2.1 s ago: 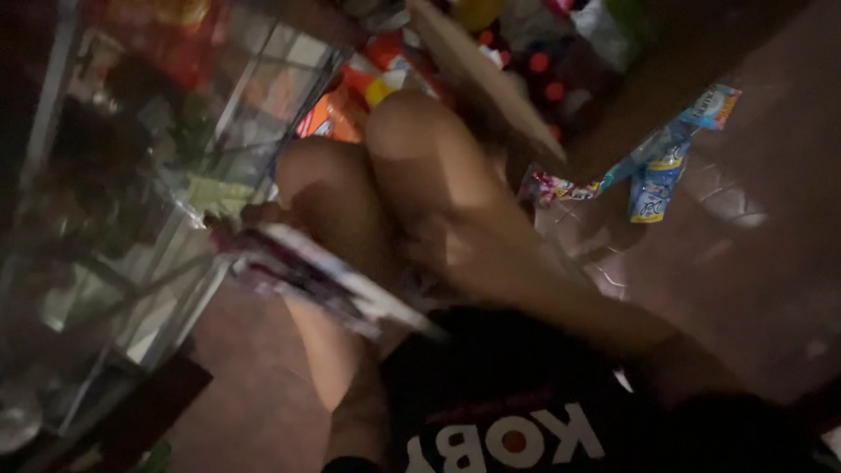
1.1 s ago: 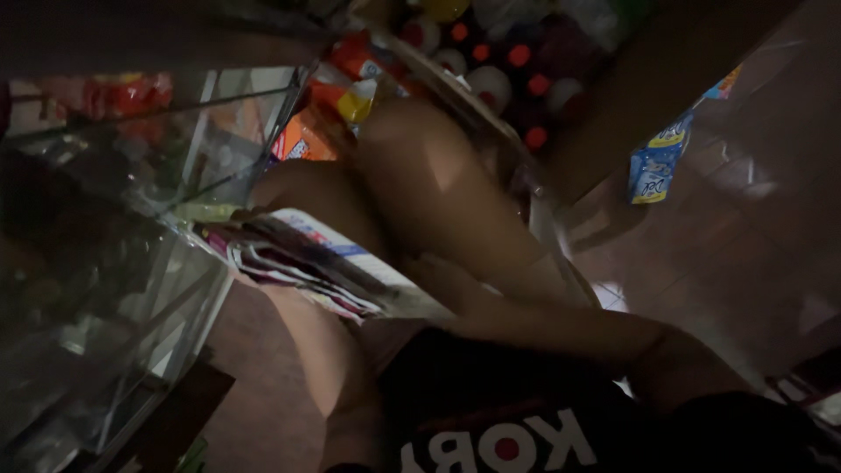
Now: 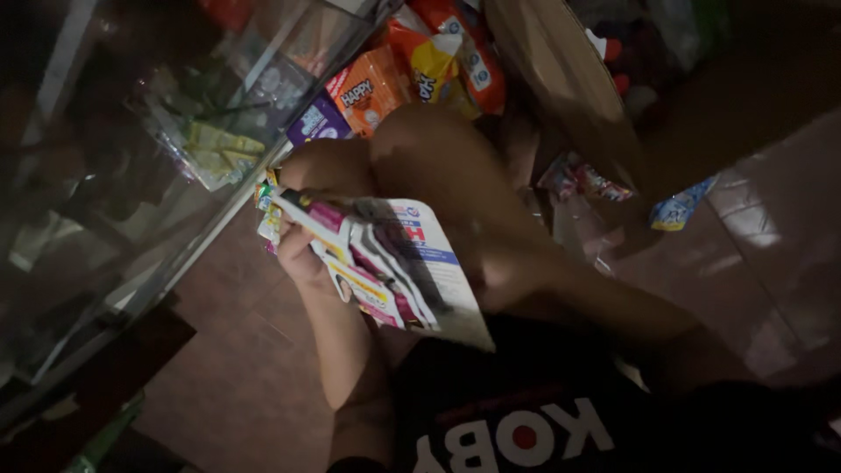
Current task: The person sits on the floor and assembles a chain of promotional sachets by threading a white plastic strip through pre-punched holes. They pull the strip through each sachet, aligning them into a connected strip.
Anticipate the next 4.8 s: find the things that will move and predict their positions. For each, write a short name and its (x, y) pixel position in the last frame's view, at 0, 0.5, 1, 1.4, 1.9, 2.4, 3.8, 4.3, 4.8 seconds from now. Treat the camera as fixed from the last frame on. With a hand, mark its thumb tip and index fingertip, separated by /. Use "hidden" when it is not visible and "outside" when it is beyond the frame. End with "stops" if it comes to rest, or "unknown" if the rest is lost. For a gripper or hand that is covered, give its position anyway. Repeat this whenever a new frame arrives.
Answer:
Cream Silk sachet strip: (361, 260) (384, 214) (400, 195) (387, 196) (386, 184) (395, 176) (384, 195) (384, 185) (375, 190)
white printed card: (440, 269) (463, 232) (458, 229) (438, 254) (436, 292) stops
small black tape piece: hidden (428, 210) (437, 167) (424, 164) (414, 163) (420, 151) (418, 184) (409, 183) (400, 182)
left hand: (312, 226)/(311, 199) (336, 198)/(327, 153) (348, 177)/(348, 152) (347, 168)/(296, 134) (428, 192)/(401, 145) (434, 185)/(373, 120) (390, 203)/(367, 151) (370, 163)/(364, 135) (361, 171)/(346, 138)
right hand: (469, 282)/(456, 265) (464, 55)/(470, 49) (497, 52)/(500, 43) (586, 50)/(576, 28) (435, 175)/(426, 149) (434, 166)/(435, 140) (428, 193)/(429, 173) (443, 192)/(432, 194) (418, 181)/(413, 153)

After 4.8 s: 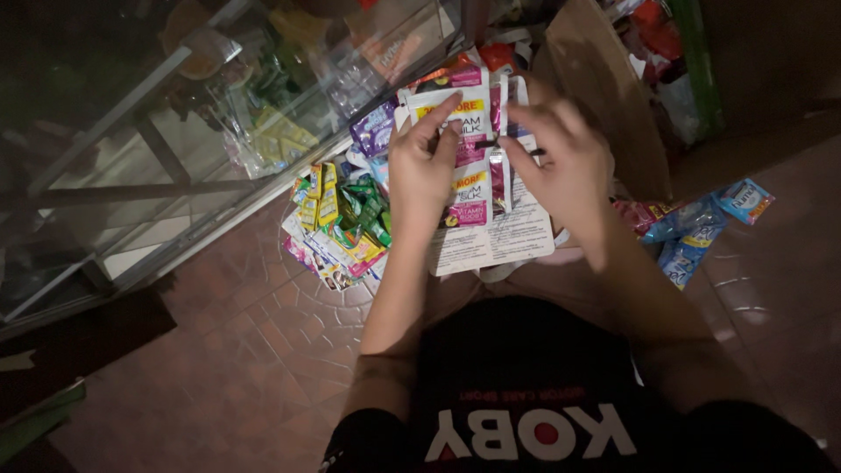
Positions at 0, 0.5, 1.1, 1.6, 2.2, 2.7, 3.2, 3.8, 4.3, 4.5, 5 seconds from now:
Cream Silk sachet strip: (463, 147) (466, 150) (465, 156) (468, 154) (461, 142) (455, 137) (463, 143) (460, 152) (514, 185) (492, 178) (458, 164)
ballpoint pen: (535, 152) (528, 159) (520, 167) (570, 139) hidden hidden hidden hidden hidden hidden hidden
small black tape piece: (486, 145) (487, 144) (489, 144) (521, 130) (562, 112) hidden hidden hidden hidden hidden hidden
left hand: (457, 127)/(454, 96) (458, 125)/(462, 98) (457, 124)/(455, 96) (454, 120)/(454, 94) (504, 137)/(494, 98) (521, 141)/(515, 104) (484, 139)/(447, 90) (451, 130)/(407, 95) (513, 173)/(443, 104) (480, 152)/(427, 96) (452, 153)/(385, 91)
right hand: (501, 147)/(506, 121) (503, 169)/(495, 155) (496, 163)/(493, 132) (500, 165)/(486, 152) (575, 121)/(580, 113) (590, 40)/(598, 40) (616, 37)/(630, 21) (586, 184)/(587, 173) (544, 182)/(551, 160) (541, 186)/(542, 165) (519, 261)/(518, 210)

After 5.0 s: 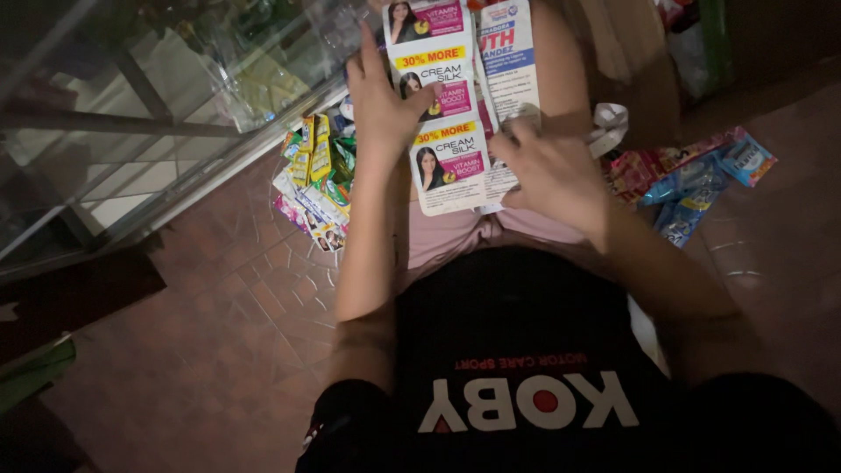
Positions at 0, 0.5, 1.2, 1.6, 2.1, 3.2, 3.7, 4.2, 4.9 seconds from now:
Cream Silk sachet strip: (438, 95) (439, 71) (432, 68) (432, 68) (432, 68) (432, 68) (432, 68) (432, 68) (437, 82)
white label strip: (605, 131) (608, 132) (547, 142) (540, 130) (519, 131) (442, 113) (467, 139) (483, 163) (467, 146)
left hand: (435, 89)/(358, 17) (430, 67)/(365, 0) (499, 199)/(509, 158) (472, 193)/(481, 192) (521, 150)/(515, 117) (444, 137)/(450, 137) (470, 152)/(477, 149) (472, 167)/(477, 155) (466, 176)/(460, 167)
right hand: (504, 203)/(504, 150) (535, 193)/(520, 179) (591, 129)/(571, 125) (621, 81)/(604, 78) (551, 104)/(537, 100) (542, 130)/(523, 93) (488, 162)/(487, 140) (492, 161)/(487, 141) (465, 79)/(462, 68)

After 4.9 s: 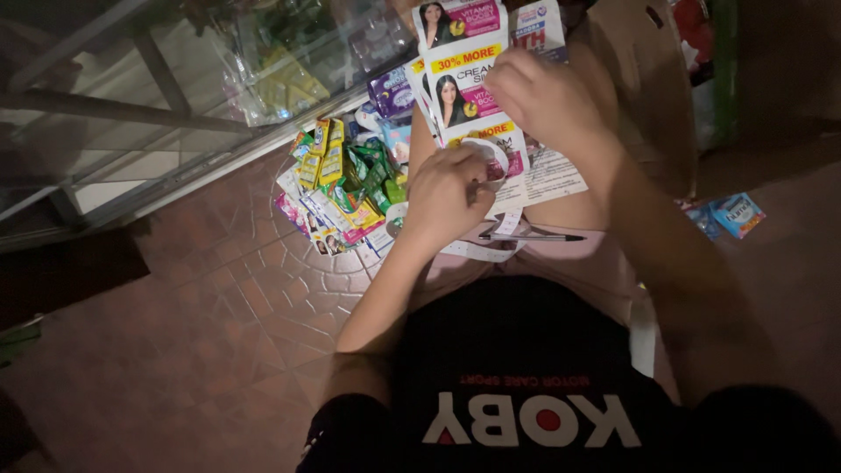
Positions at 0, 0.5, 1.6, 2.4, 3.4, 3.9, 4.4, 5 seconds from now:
Cream Silk sachet strip: (470, 95) (470, 91) (476, 94) (471, 83) (475, 83) (464, 67) stops
white label strip: (489, 160) (489, 156) (468, 241) (483, 177) (473, 237) (463, 160) (486, 144) (491, 159)
left hand: (485, 189)/(480, 181) (484, 187)/(478, 181) (462, 105)/(447, 93) (488, 124)/(489, 120) (467, 118)/(463, 119) (457, 130)/(451, 101) (478, 160)/(486, 149) (483, 167)/(488, 158)
right hand: (494, 94)/(493, 83) (497, 107)/(488, 95) (499, 61)/(527, 24) (507, 113)/(515, 105) (491, 87)/(521, 37) (488, 153)/(481, 110) (496, 131)/(509, 118) (493, 165)/(502, 143)

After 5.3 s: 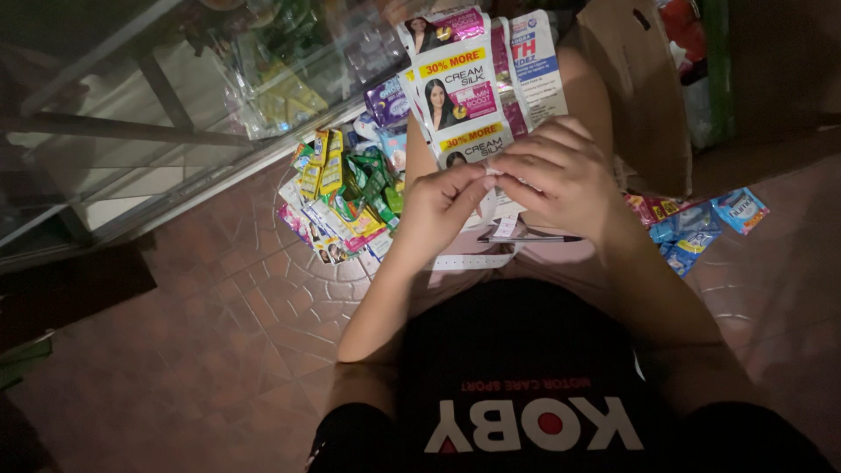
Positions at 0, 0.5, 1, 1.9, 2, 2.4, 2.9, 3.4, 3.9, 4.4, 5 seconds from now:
white label strip: (489, 187) (449, 264) (441, 268) (435, 271) (437, 271) (471, 174) (476, 186) (450, 173) (462, 151) (473, 135) (470, 274)
left hand: (489, 182)/(492, 176) (434, 170)/(435, 162) (437, 173)/(439, 165) (453, 178)/(450, 176) (451, 176)/(451, 172) (480, 178)/(484, 166) (474, 192)/(487, 176) (457, 138)/(447, 126) (481, 114)/(471, 109) (477, 167)/(452, 115) (461, 170)/(426, 142)
right hand: (495, 179)/(497, 164) (517, 157)/(516, 146) (500, 170)/(493, 158) (502, 183)/(481, 169) (505, 181)/(487, 166) (494, 183)/(497, 157) (494, 180)/(493, 160) (523, 106)/(524, 94) (506, 100)/(509, 71) (529, 109)/(552, 56) (489, 150)/(515, 94)

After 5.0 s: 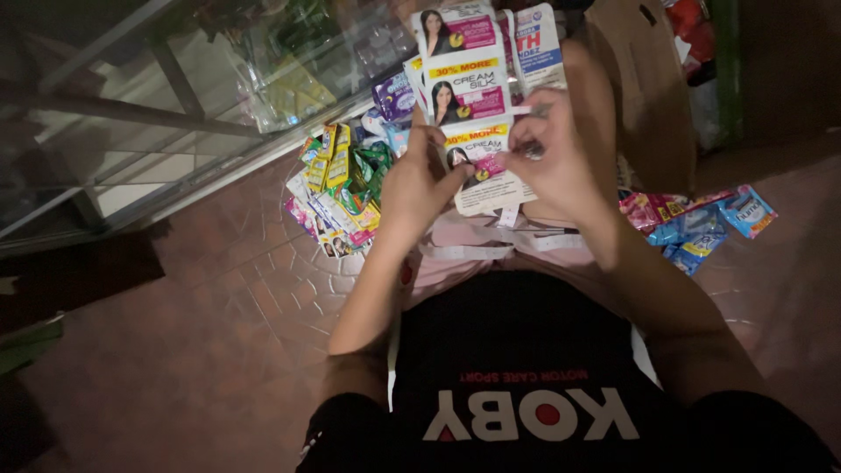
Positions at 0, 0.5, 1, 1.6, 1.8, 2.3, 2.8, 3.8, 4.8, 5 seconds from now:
Cream Silk sachet strip: (469, 100) (493, 111) (502, 109) (483, 109) (495, 104) (484, 97) (487, 97) (483, 106) (481, 66) (481, 66)
white label strip: (467, 252) (467, 252) (467, 252) (467, 252) (467, 252) (467, 252) (467, 252) (467, 252) (513, 162) (500, 149)
left hand: (469, 170)/(436, 143) (486, 184)/(474, 122) (491, 184)/(483, 112) (460, 53)/(480, 38) (484, 90)/(484, 54) (478, 98)/(481, 58) (486, 107)/(489, 64) (456, 98)/(441, 67) (501, 118)/(497, 113) (491, 86)/(482, 85)
right hand: (497, 151)/(524, 97) (537, 117)/(577, 51) (543, 113)/(590, 42) (525, 164)/(588, 61) (543, 103)/(636, 14) (527, 89)/(536, 84) (507, 82)/(516, 76) (541, 61)/(567, 18) (545, 80)/(534, 71) (531, 94)/(537, 51)

